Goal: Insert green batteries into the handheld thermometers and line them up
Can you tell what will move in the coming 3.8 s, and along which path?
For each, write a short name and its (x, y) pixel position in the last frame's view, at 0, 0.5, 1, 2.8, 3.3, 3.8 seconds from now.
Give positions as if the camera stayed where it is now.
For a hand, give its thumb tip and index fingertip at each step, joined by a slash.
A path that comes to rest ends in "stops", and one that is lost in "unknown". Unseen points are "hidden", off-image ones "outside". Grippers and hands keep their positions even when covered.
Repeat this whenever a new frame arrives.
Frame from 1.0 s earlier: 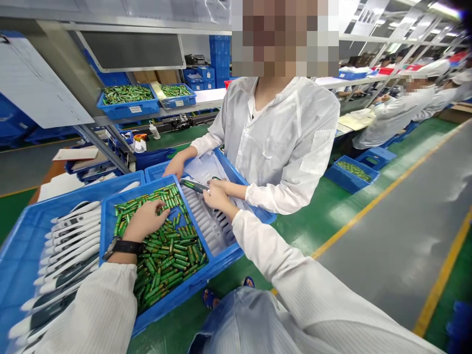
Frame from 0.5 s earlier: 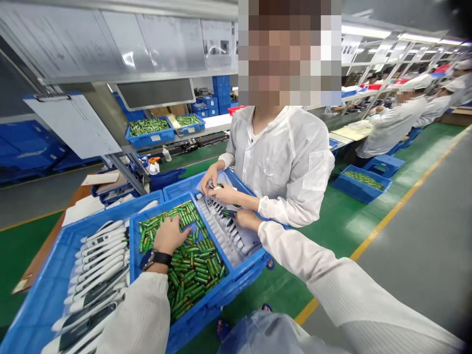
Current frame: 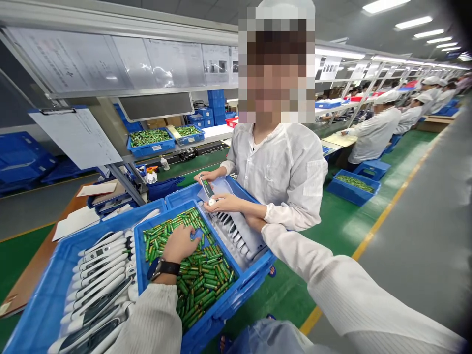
white and dark grey handheld thermometer: hidden hidden hidden (225, 235) (226, 235) (223, 224)
left hand: (198, 236)/(194, 234) (204, 242)/(200, 239) (201, 239)/(204, 236) (212, 220)/(214, 219) (215, 228)/(219, 217) (206, 239)/(202, 234)
right hand: (213, 196)/(208, 202) (219, 219)/(218, 218) unknown

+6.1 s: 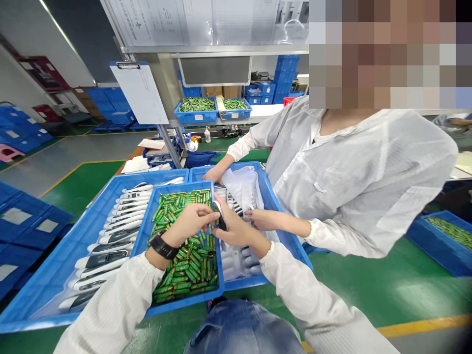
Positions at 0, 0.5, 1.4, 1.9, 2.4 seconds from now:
white and dark grey handheld thermometer: (219, 217) (219, 216) (227, 233) (228, 231) hidden
left hand: (223, 215)/(215, 222) (221, 215)/(213, 222) (223, 211)/(216, 217) (221, 209)/(221, 214) (223, 216)/(225, 212)
right hand: (214, 230)/(215, 194) (216, 230)/(217, 193) (216, 221)/(206, 211) (221, 216)/(209, 207) unknown

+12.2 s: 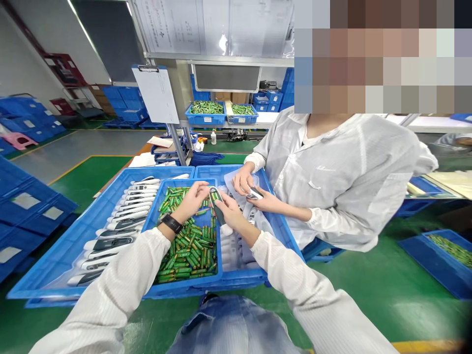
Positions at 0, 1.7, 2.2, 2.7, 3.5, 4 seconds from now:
white and dark grey handheld thermometer: hidden hidden (232, 199) (225, 193) (220, 199) (229, 187)
left hand: (210, 190)/(210, 187) (198, 209)/(198, 212) (199, 195)/(206, 190) (200, 191)/(201, 187) (205, 194)/(206, 190) (208, 196)/(209, 194)

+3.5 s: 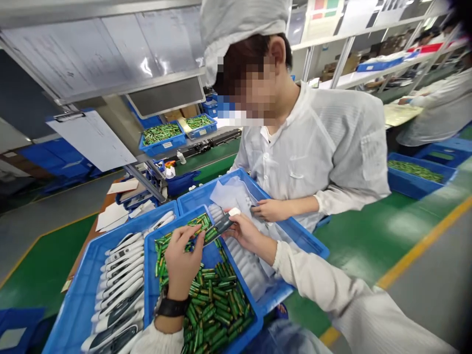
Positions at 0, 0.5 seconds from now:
white and dark grey handheld thermometer: (220, 226) (223, 209)
right hand: (230, 218)/(225, 210) (232, 211)/(231, 202)

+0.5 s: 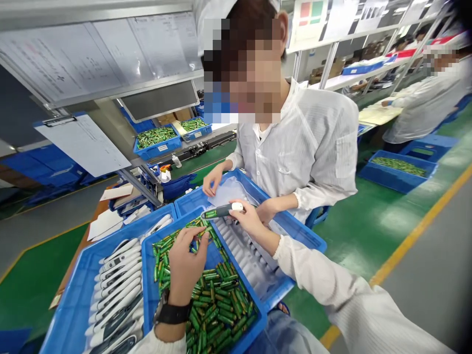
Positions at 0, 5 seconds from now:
translucent white packing sheet: (229, 192) (237, 224)
right hand: (231, 213)/(230, 204) (210, 240)/(209, 226)

